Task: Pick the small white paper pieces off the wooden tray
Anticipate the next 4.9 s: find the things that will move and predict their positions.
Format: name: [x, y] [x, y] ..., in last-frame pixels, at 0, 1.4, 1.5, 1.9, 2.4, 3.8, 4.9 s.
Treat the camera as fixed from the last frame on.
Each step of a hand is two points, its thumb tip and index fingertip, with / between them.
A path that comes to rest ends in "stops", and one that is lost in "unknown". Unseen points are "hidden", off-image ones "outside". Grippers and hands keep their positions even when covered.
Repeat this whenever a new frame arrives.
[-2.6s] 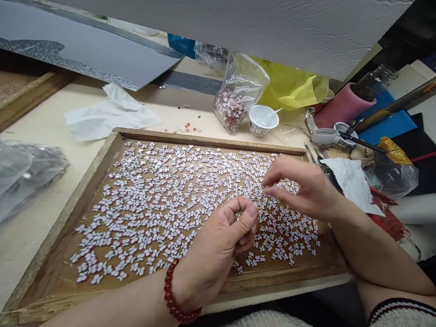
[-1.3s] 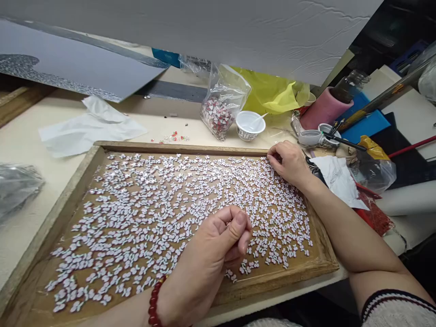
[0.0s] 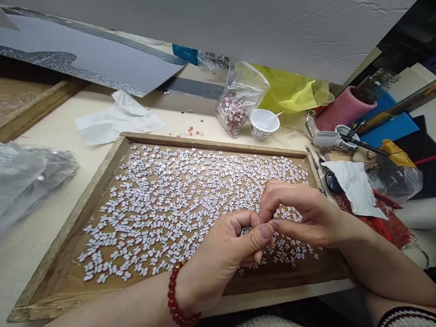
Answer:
bunch of small metal pins: [245, 232] [235, 237] [236, 232] hidden hidden [236, 230] [238, 230]
left hand: [279, 222]/[268, 244] [250, 199]/[245, 237] [249, 199]/[247, 229] [253, 201]/[249, 223] [257, 201]/[252, 222] [248, 200]/[248, 222] [252, 201]/[251, 223]
right hand: [267, 227]/[266, 229] [286, 155]/[286, 158] [287, 155]/[286, 158] [262, 197]/[261, 198] [257, 213]/[259, 213] [276, 160]/[275, 163] [283, 158]/[282, 161]

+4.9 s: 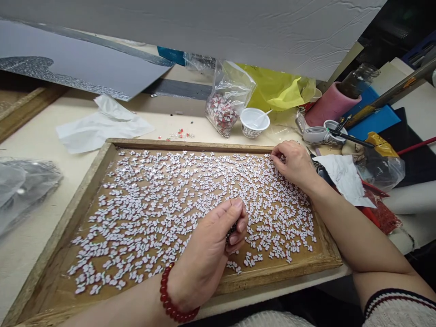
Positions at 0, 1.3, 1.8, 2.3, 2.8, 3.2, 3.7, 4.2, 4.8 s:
small translucent white glue cone: [262, 119] [262, 119] [260, 119] [261, 119] [294, 151] [290, 150] [288, 153] [287, 157] [286, 157]
right hand: [275, 155]/[274, 158] [277, 157]/[277, 158] [271, 126]/[266, 126] [273, 114]/[268, 119] [306, 135]/[282, 152] [284, 147]/[279, 148] [284, 147]/[273, 152] [280, 149]/[270, 158] [279, 151]/[269, 158]

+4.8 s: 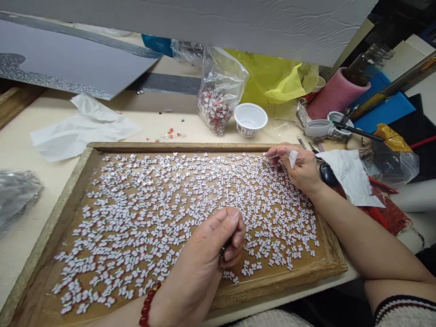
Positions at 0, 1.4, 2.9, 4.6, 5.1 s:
small translucent white glue cone: [286, 156] [294, 153] [287, 157] [286, 119] [272, 117]
right hand: [278, 150]/[268, 157] [285, 145]/[273, 152] [279, 149]/[271, 157] [289, 111]/[278, 117] unknown

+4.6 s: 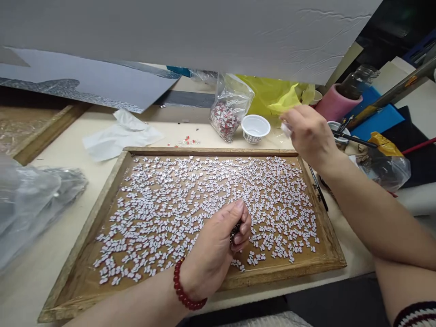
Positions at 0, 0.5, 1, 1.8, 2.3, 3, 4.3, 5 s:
small translucent white glue cone: [285, 128] [273, 126] [262, 125] stops
left hand: [246, 200]/[244, 224] [248, 203]/[244, 225] [251, 203]/[249, 220] [251, 207]/[256, 213] [253, 206]/[257, 228] [255, 208]/[250, 223] [253, 208]/[257, 224] [253, 206]/[249, 226]

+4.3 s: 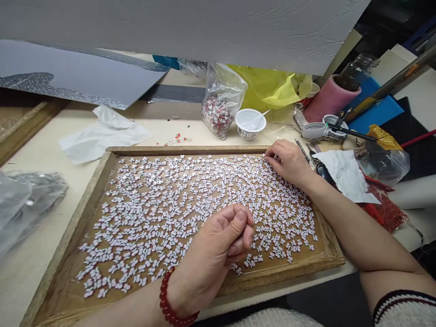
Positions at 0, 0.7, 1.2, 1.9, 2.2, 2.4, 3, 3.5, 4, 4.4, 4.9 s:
bunch of small metal pins: hidden hidden [230, 225] [234, 218] [231, 239] [231, 236] hidden hidden hidden hidden hidden
left hand: [249, 210]/[253, 227] [248, 208]/[244, 230] [254, 214]/[244, 233] [249, 209]/[252, 219] [242, 204]/[244, 237] [241, 204]/[241, 235] [263, 222]/[250, 247] [249, 210]/[247, 245] [246, 208]/[244, 243] [248, 212]/[245, 243] [264, 222]/[251, 251]
right hand: [268, 157]/[268, 159] [268, 157]/[269, 159] [252, 226]/[252, 226] [279, 154]/[278, 158] [278, 154]/[277, 158] [277, 154]/[277, 158] [257, 231]/[255, 232] [277, 164]/[278, 167] [279, 155]/[280, 157] [280, 156]/[281, 158] [253, 236]/[249, 236]

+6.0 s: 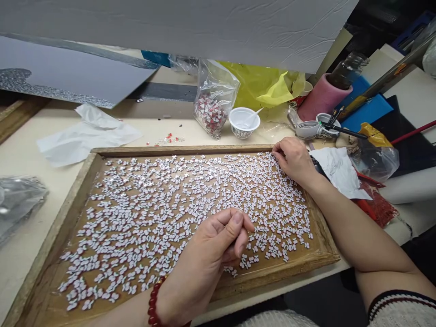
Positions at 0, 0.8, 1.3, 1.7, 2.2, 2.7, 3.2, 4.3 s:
left hand: [245, 213]/[251, 233] [248, 214]/[251, 238] [245, 211]/[244, 230] [244, 215]/[237, 254] [244, 214]/[241, 250] [237, 213]/[243, 211] [241, 210]/[242, 233] [252, 227]/[258, 239]
right hand: [275, 152]/[274, 155] [273, 151]/[274, 154] [274, 151]/[274, 153] [256, 198]/[255, 199] [249, 227]/[249, 227] [281, 151]/[281, 154] [281, 153]/[280, 156] [292, 140]/[288, 140]

